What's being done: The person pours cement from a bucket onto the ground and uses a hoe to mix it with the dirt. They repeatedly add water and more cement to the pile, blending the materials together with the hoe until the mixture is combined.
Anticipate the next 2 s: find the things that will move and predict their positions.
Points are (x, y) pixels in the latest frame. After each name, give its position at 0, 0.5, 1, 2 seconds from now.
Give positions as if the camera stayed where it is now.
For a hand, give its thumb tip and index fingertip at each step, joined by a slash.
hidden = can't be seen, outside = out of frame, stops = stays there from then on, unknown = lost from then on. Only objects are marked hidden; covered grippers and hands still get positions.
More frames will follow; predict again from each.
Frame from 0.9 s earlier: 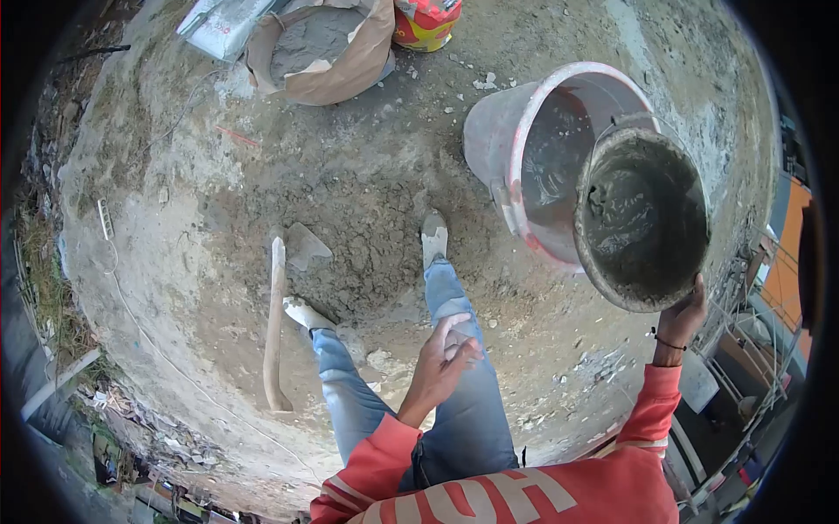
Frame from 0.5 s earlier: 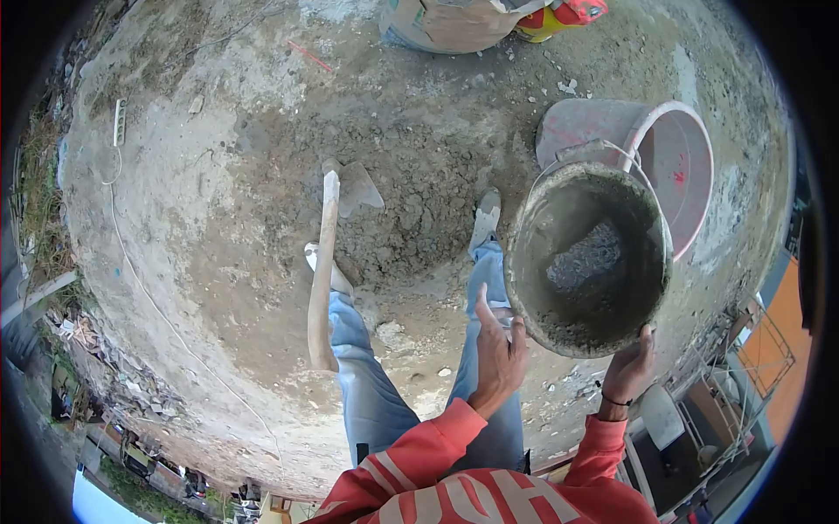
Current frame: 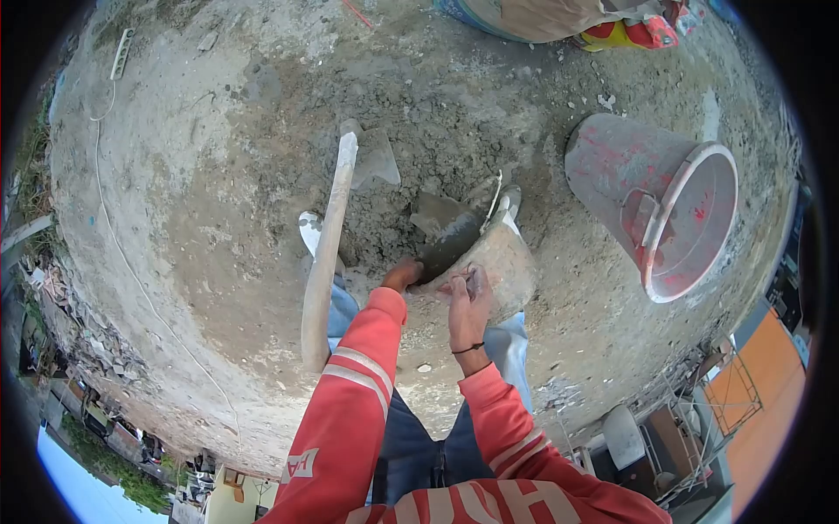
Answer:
small cement-coated bucket: (480, 259) (534, 233) (603, 293) (563, 266)
wooden-handled hoe: (333, 220) (333, 220) (341, 208) (363, 223)
left hand: (420, 266)/(420, 267) (463, 255)/(428, 229) (365, 241)/(356, 241) (380, 210)/(373, 212)
right hand: (456, 273)/(460, 275) (568, 288)/(564, 287) (595, 333)/(585, 333) (349, 349)/(361, 339)

